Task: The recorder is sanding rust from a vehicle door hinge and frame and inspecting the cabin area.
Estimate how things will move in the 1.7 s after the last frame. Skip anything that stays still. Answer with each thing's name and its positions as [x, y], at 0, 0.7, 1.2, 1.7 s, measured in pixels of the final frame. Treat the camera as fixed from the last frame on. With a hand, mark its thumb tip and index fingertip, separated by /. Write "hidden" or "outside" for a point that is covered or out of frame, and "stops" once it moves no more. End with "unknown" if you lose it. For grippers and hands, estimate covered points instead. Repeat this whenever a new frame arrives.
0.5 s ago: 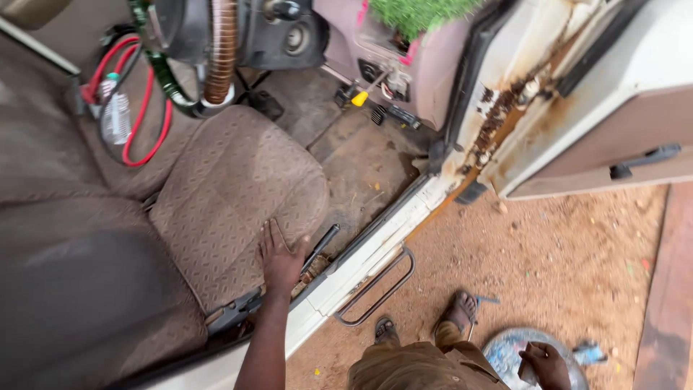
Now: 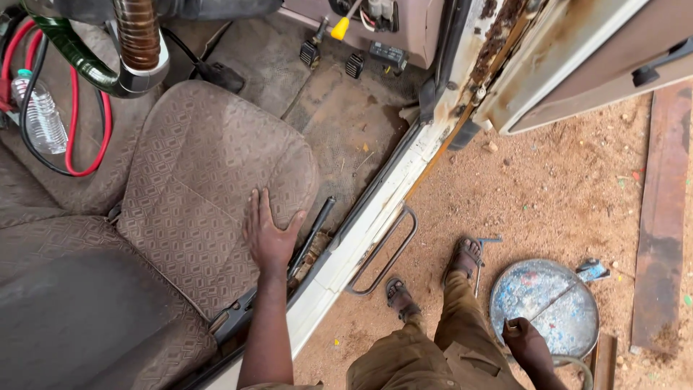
left hand: [304, 215]/[263, 192] [326, 220]/[297, 195] unknown
right hand: [503, 329]/[510, 329] [483, 315]/[489, 310] [501, 320]/[504, 323] [509, 298]/[516, 300]

